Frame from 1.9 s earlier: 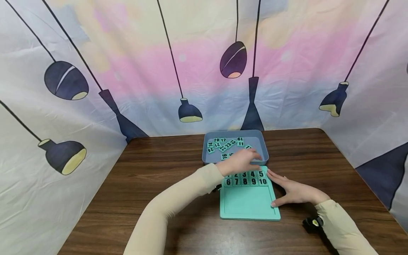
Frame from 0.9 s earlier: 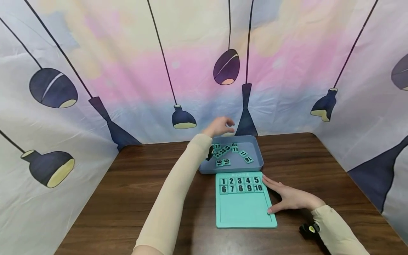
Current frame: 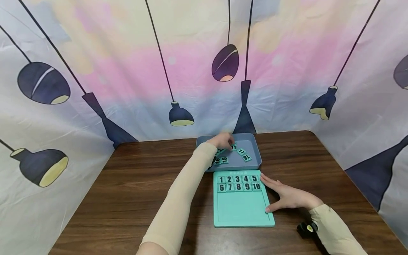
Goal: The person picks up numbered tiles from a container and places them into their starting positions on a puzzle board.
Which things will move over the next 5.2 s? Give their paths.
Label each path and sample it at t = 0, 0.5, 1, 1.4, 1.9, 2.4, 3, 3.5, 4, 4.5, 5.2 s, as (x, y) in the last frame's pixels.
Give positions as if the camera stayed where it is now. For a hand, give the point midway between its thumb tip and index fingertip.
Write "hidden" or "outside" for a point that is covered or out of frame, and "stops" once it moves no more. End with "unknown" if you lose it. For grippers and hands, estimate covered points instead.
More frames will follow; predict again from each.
teal number tile 11: (234, 148) (234, 148) (234, 148) (235, 149) (233, 145) (227, 153) (225, 180) (225, 198) stops
left hand: (229, 147) (229, 147) (230, 149) (230, 149) (228, 146) (222, 154) (220, 182) (219, 200) stops

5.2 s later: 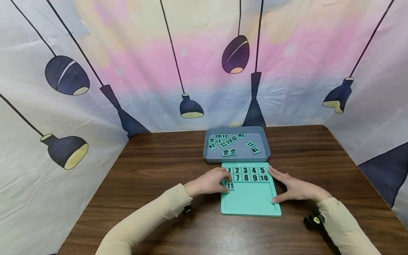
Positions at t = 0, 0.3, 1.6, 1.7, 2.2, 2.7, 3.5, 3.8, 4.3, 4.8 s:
teal number tile 12: (225, 137) (225, 137) (225, 137) (225, 137) (225, 137) (224, 136) (228, 137) (228, 137) (232, 136) (235, 155)
left hand: (225, 188) (226, 169) (221, 127) (222, 127) (221, 134) (221, 137) (225, 138) (224, 138) (228, 136) (231, 157)

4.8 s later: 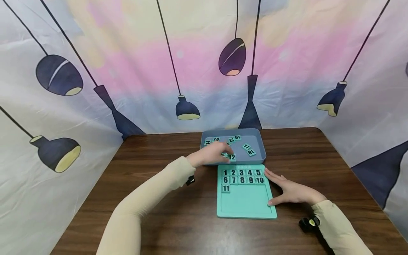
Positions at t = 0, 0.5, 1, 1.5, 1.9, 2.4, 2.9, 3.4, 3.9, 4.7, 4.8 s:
teal number tile 12: (232, 157) (233, 184) (234, 189) stops
left hand: (228, 159) (228, 187) (229, 190) (230, 191) (231, 192) (232, 171) (233, 134) (233, 130) (229, 140) (232, 143) (231, 144)

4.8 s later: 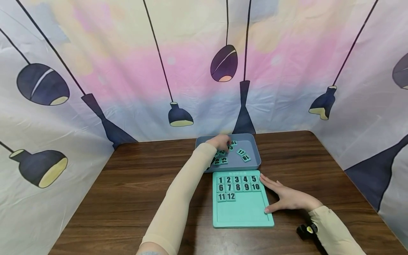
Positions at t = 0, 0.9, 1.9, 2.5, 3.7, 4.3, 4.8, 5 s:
teal number tile 13: (230, 148) (232, 146) (240, 195) stops
teal number tile 14: (202, 150) (202, 150) (202, 150) (202, 150) (202, 150) (202, 150) (210, 149) (213, 148)
left hand: (226, 149) (227, 149) (235, 197) (234, 199) (211, 143) (201, 141) (205, 148) (211, 148)

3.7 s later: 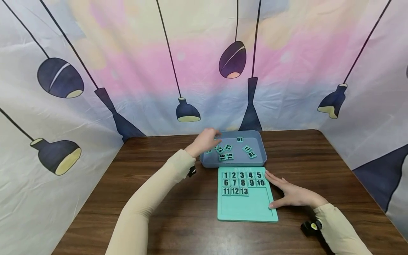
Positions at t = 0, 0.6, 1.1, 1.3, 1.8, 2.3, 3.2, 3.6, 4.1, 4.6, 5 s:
teal number tile 14: (208, 145) (208, 145) (216, 144) (219, 144) (226, 143) (229, 143) (230, 142) (240, 155) (252, 186) (254, 193) (253, 192)
left hand: (218, 139) (208, 137) (211, 144) (217, 144) (223, 146) (226, 145) (225, 143) (237, 156) (249, 188) (249, 194) (248, 196)

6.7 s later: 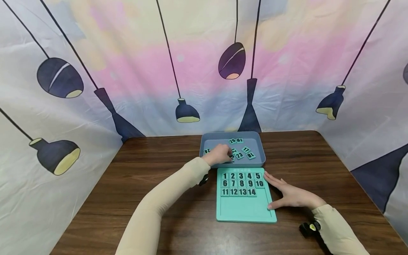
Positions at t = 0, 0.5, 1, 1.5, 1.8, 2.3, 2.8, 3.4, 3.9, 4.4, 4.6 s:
teal number tile 15: (231, 157) (236, 157) (238, 154) (257, 173) (262, 190) stops
left hand: (228, 160) (234, 158) (236, 155) (254, 172) (259, 189) (259, 192) (251, 179) (219, 145) (211, 160) (217, 162) (216, 162)

